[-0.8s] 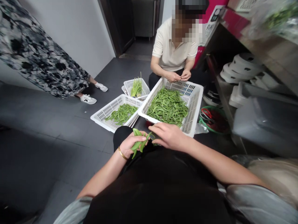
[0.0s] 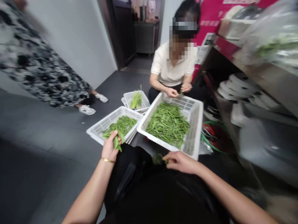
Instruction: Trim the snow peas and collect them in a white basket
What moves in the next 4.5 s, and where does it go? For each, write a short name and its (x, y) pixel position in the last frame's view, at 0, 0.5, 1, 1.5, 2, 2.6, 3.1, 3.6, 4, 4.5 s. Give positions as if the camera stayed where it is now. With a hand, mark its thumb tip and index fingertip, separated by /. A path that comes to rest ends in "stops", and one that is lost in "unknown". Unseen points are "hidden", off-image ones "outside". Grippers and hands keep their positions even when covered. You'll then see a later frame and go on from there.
green snow pea pod: hidden hidden hidden (155, 145) (154, 163) (148, 147) (154, 152) (134, 145) hidden hidden
left hand: (123, 130)/(121, 133) (109, 122)/(106, 121) (126, 134)/(127, 133) (156, 143)/(157, 147) (156, 158)/(158, 158) (148, 146)/(148, 146) (155, 158)/(152, 157) (136, 140)/(136, 141) (142, 143)/(138, 148) (160, 138)/(160, 142)
right hand: (168, 164)/(166, 161) (166, 114)/(166, 116) (166, 117)/(167, 118) (162, 159)/(154, 158) (158, 150)/(158, 152) (172, 143)/(171, 146) (157, 148)/(156, 152) (170, 148)/(171, 147) (168, 121)/(171, 124) (164, 149)/(165, 156)

